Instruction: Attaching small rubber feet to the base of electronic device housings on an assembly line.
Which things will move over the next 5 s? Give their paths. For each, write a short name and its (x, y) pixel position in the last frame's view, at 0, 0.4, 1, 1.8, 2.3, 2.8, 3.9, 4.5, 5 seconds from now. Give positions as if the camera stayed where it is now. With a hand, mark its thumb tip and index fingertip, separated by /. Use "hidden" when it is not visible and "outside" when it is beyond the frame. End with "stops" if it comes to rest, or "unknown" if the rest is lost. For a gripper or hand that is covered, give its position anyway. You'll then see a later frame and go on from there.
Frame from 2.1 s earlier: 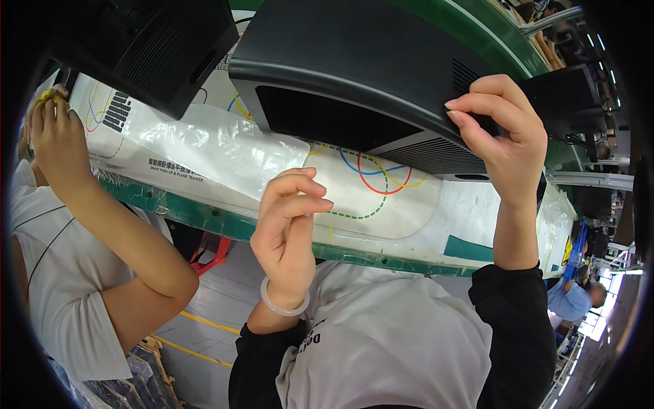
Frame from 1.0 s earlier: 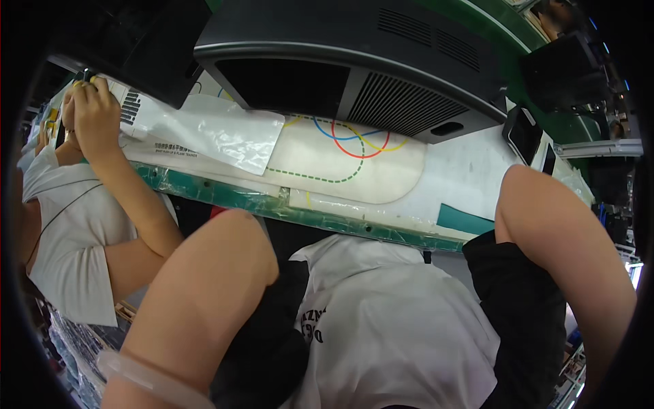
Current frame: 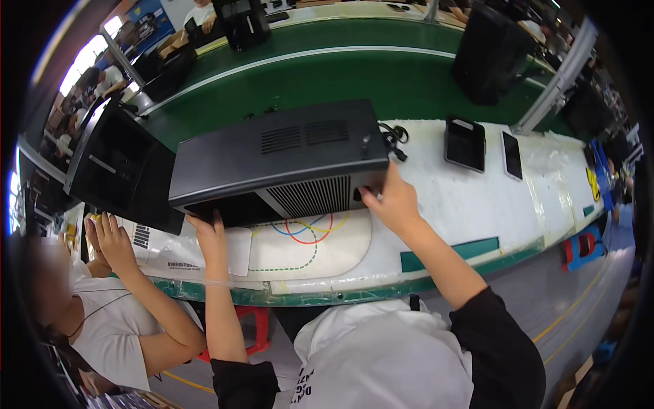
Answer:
black vented device housing: (281, 164) (293, 182) (307, 235) (292, 228) stops
small black rubber foot: hidden hidden hidden hidden hidden hidden (278, 168) (233, 168) (244, 204)
small black rubber foot: hidden hidden hidden hidden hidden hidden (336, 146) (375, 130) (395, 141)
left hand: (213, 213)/(186, 204) (170, 185)/(189, 166) (206, 233)/(211, 238) (261, 153)/(268, 149) (288, 138)/(300, 137) (279, 144)/(285, 133) (258, 167)/(272, 151) (220, 167)/(228, 162) (235, 201)/(237, 197)
right hand: (367, 190)/(380, 157) (387, 132)/(401, 142) (471, 150)/(467, 149) (473, 159)/(472, 156) (471, 163)/(470, 158) (503, 134)/(500, 131) (340, 148)/(325, 133) (376, 127)/(372, 117) (409, 144)/(401, 138)

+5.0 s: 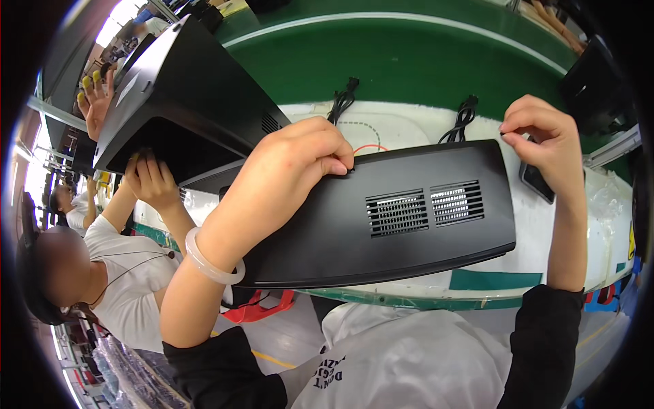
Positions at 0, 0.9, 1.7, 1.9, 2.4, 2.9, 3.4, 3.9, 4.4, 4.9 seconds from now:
black vented device housing: (378, 217) (378, 217) (424, 237) (415, 228) (419, 216) (413, 207) (383, 230) (384, 245) (388, 248) (391, 253)
small black rubber foot: (502, 133) (497, 164) (524, 165) hidden hidden hidden hidden hidden hidden hidden
left hand: (339, 165)/(341, 161) (296, 180)/(295, 173) (362, 167)/(364, 165) (354, 162)/(356, 154) (392, 162)/(391, 154) (389, 155)/(387, 150) (313, 183)/(329, 169) (289, 178)/(299, 171) (304, 172)/(316, 169) (302, 180)/(311, 169)
right hand: (513, 139)/(509, 131) (518, 170)/(515, 159) (535, 167)/(537, 162) (530, 154)/(541, 151) (529, 147)/(531, 141) (523, 145)/(527, 141) (522, 187)/(520, 167) (518, 200)/(522, 165) (526, 196)/(527, 167) (539, 191)/(525, 159)

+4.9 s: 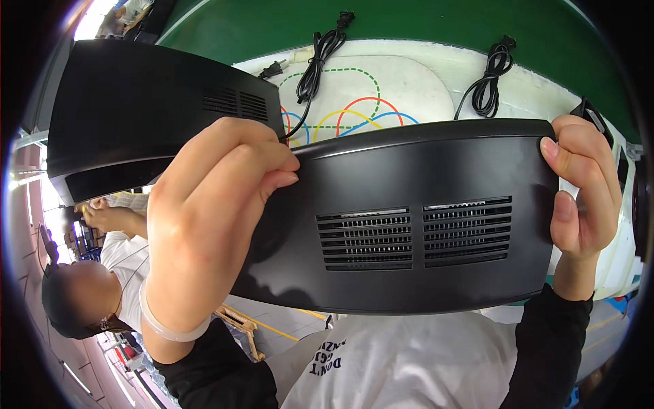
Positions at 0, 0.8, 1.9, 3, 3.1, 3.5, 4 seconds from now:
black vented device housing: (388, 220) (378, 223) (354, 134) outside outside outside outside
black vented device housing: (153, 112) (153, 112) (153, 112) (153, 112) (153, 112) (153, 112) (173, 109)
left hand: (271, 172)/(273, 165) (268, 223)/(273, 186) (298, 89)/(293, 87) outside outside (179, 126)/(143, 147) (143, 92)/(140, 86)
right hand: (558, 194)/(550, 145) (547, 201)/(548, 152) (451, 190)/(459, 156) unknown

